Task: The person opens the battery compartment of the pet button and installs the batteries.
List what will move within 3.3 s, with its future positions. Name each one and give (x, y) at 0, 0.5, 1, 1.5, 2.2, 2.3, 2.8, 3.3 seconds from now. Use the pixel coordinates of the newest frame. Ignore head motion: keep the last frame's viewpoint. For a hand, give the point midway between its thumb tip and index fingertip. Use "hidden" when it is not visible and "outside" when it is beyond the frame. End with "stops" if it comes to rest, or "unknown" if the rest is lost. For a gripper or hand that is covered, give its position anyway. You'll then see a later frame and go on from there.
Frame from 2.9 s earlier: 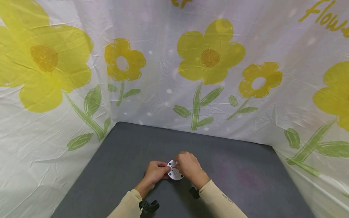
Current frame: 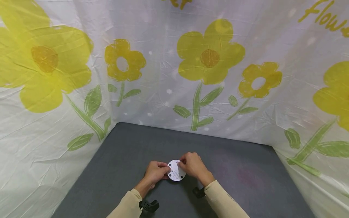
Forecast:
round pink and white pet button: (176, 171) (176, 170) (176, 170) (176, 169) (178, 159) (178, 158) (179, 156) (179, 160)
small white battery cover: (177, 165) (177, 165) (177, 165) (177, 164) (178, 156) (178, 156) hidden hidden
left hand: (167, 168) (167, 167) (167, 167) (167, 166) (168, 154) (168, 153) (170, 156) (172, 159)
right hand: (177, 162) (183, 162) (180, 170) (179, 170) (181, 156) (182, 155) (183, 154) (182, 157)

